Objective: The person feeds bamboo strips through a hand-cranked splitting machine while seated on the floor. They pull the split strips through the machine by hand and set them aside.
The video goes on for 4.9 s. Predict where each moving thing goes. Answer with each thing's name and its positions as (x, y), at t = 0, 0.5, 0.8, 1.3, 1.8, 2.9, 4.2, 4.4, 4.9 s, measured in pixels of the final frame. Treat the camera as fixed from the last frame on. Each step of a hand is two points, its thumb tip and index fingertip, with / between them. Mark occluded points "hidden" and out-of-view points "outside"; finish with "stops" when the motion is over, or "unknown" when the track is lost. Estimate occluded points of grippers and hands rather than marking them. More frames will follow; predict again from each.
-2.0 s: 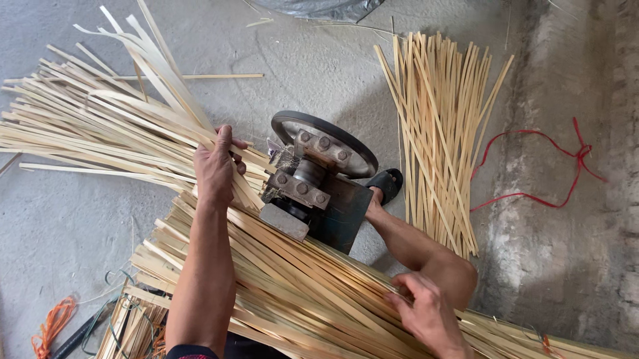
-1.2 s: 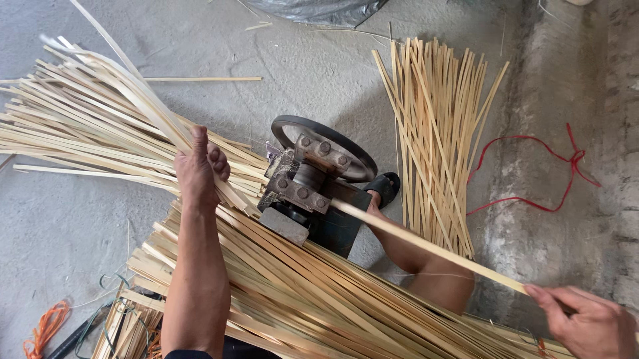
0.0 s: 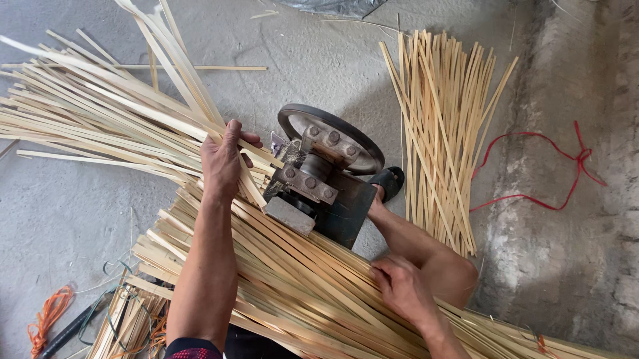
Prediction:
bunch of split bamboo strips: (200, 100) (181, 100) (152, 104) (188, 101) (193, 96) (158, 109) (196, 103) (196, 100) (160, 105)
bamboo strip: hidden (433, 299) (475, 277) (422, 239) (252, 150) hidden hidden hidden hidden
bamboo strip: hidden hidden hidden hidden hidden (456, 256) (144, 84) hidden hidden
bamboo strip: hidden hidden hidden hidden hidden hidden hidden (415, 296) (483, 271)
left hand: (235, 121)/(241, 127) (214, 113)/(225, 116) (178, 113)/(201, 112) (232, 123)/(230, 118) (234, 119)/(236, 123) (187, 111)/(203, 120) (233, 118)/(237, 120) (234, 118)/(237, 119) (180, 110)/(201, 112)
right hand: (373, 272)/(374, 265) (424, 297)/(426, 292) (508, 295)/(513, 293) (466, 260)/(479, 265) (462, 263)/(475, 266) (476, 260)/(481, 262) (377, 293)/(383, 287) (399, 295)/(399, 284) (519, 292)/(523, 278)

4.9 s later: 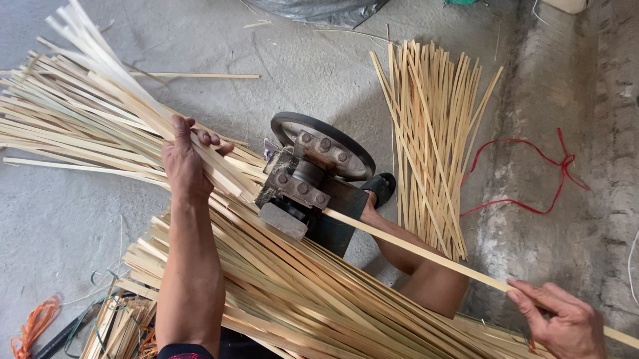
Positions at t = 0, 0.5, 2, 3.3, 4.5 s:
bunch of split bamboo strips: (155, 115) (171, 111) (188, 111) (165, 111) (206, 111)
bamboo strip: (474, 274) (457, 260) (162, 111) hidden hidden
bamboo strip: hidden hidden hidden (451, 256) (156, 101)
left hand: (175, 119)/(196, 121) (212, 123)/(215, 126) (225, 126)/(233, 131) (200, 119)/(203, 129) (238, 133)/(240, 129)
right hand: (509, 294)/(513, 281) (490, 279)/(497, 270) (386, 305)/(390, 299) (472, 275)/(493, 280) (386, 284)/(386, 281)

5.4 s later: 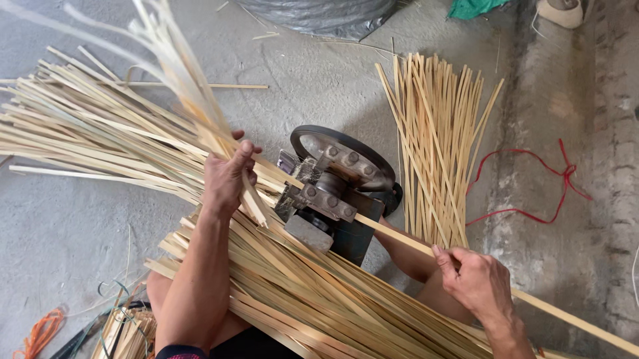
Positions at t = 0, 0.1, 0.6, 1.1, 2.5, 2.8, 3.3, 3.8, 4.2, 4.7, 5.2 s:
bunch of split bamboo strips: (205, 112) (213, 117) (206, 113) (200, 129) (214, 118) (215, 121) (217, 123) (175, 133) (185, 129) (206, 130) (209, 127)
bamboo strip: (419, 246) (397, 236) (200, 130) (141, 113) hidden hidden hidden hidden hidden hidden hidden
bamboo strip: hidden hidden hidden (416, 295) (365, 222) (240, 152) (172, 125) hidden hidden hidden hidden
bamboo strip: hidden hidden hidden hidden hidden hidden hidden (443, 290) (467, 270) (475, 280) (392, 235)
greenish bamboo strip: hidden hidden hidden hidden hidden hidden hidden (418, 319) (426, 339) (427, 336) (436, 319)
left hand: (248, 142)/(242, 132) (252, 142)/(248, 133) (245, 141)/(245, 134) (228, 136)/(237, 135) (252, 143)/(246, 132) (251, 143)/(245, 131) (250, 141)/(245, 129) (197, 134)/(207, 125) (213, 132)/(214, 125) (244, 148)/(230, 129) (251, 146)/(236, 130)
right hand: (434, 250)/(446, 260) (438, 253)/(450, 264) (401, 277)/(405, 271) (439, 286)/(441, 284) (459, 263)/(473, 272) (430, 258)/(435, 256) (376, 305)/(380, 298) (506, 309)/(507, 302) (531, 308)/(535, 302) (513, 300)/(520, 295) (466, 292)/(491, 282)

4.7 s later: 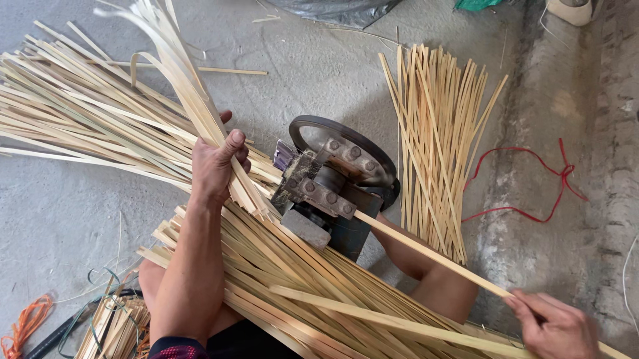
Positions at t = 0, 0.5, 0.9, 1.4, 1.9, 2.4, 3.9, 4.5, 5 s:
bunch of split bamboo strips: (203, 112) (206, 109) (209, 107) (203, 110) (190, 110) (208, 103) (186, 105) (214, 103) (217, 97)
bamboo strip: (469, 276) (389, 229) (221, 128) (144, 85) hidden hidden hidden hidden hidden
greenish bamboo strip: (419, 329) (429, 314) (434, 306) (343, 301) hidden hidden hidden hidden hidden
bamboo strip: hidden hidden hidden hidden (467, 285) (435, 255) hidden hidden hidden
bamboo strip: hidden hidden hidden hidden hidden hidden (474, 276) (461, 268) (367, 213)
left hand: (243, 133)/(228, 112) (250, 131)/(234, 114) (247, 127)/(239, 112) (235, 123)/(231, 111) (217, 118)/(218, 107) (258, 139)/(235, 113) (207, 114)/(216, 109) (260, 138)/(239, 111) (256, 132)/(245, 110)
right hand: (506, 297)/(513, 292) (461, 288)/(486, 279) (450, 284)/(464, 279) (372, 318)/(372, 307) (492, 294)/(491, 287) (446, 258)/(452, 261) (530, 310)/(534, 302) (478, 284)/(485, 275) (468, 272)/(486, 274)

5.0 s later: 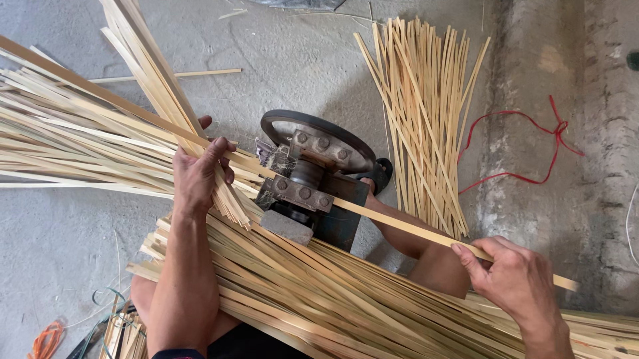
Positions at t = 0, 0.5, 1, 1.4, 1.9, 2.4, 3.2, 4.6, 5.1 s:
bunch of split bamboo strips: (175, 110) (175, 110) (147, 121) (151, 120) (170, 112) (168, 113) (141, 122) (176, 112) (166, 114)
bamboo strip: (344, 204) (147, 122) hidden hidden hidden hidden hidden hidden hidden
bamboo strip: hidden hidden (482, 267) (439, 240) (259, 173) (135, 117) hidden hidden hidden
bamboo strip: hidden hidden hidden hidden hidden hidden (468, 271) (218, 151) (134, 123)
left hand: (220, 140)/(207, 119) (220, 141)/(207, 121) (164, 132)/(176, 119) (197, 137)/(183, 120) (221, 140)/(205, 122) (213, 135)/(199, 119) (165, 129)/(170, 115) (219, 137)/(208, 120) (199, 131)/(195, 118)
right hand: (454, 249)/(473, 249) (369, 267)/(370, 263) (526, 279)/(531, 280) (467, 248)/(472, 247) (457, 245)/(467, 247) (368, 276)/(369, 266) (511, 284)/(516, 285) (412, 247)/(423, 246) (450, 280)/(450, 276)

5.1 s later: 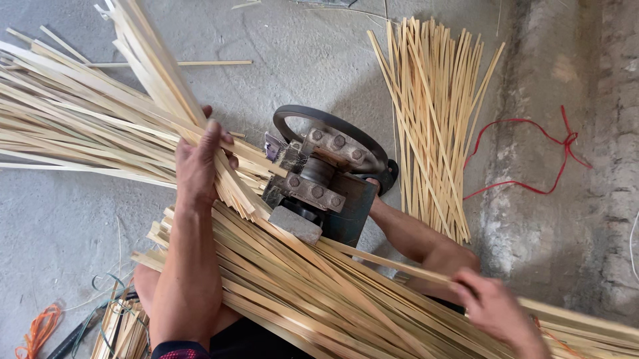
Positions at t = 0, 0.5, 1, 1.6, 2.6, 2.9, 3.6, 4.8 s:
bunch of split bamboo strips: (182, 105) (155, 110) (179, 106) (189, 103) (156, 106) (176, 107) (190, 102) (156, 110)
bamboo strip: (469, 287) (484, 259) (410, 228) (191, 115) hidden hidden hidden hidden
bamboo strip: hidden hidden hidden hidden (485, 262) (426, 237) (141, 103) hidden
left hand: (214, 124)/(210, 110) (182, 117)/(184, 107) (225, 132)/(209, 113) (228, 126)/(219, 110) (195, 123)/(187, 110) (227, 130)/(208, 109) (232, 129)/(221, 109) (192, 120)/(186, 106)
right hand: (454, 287)/(454, 284) (518, 278)/(531, 272) (466, 250)/(483, 254) (403, 267)/(405, 259) (475, 263)/(487, 257) (453, 250)/(468, 252) (368, 293)/(372, 274) (526, 277)/(548, 301)

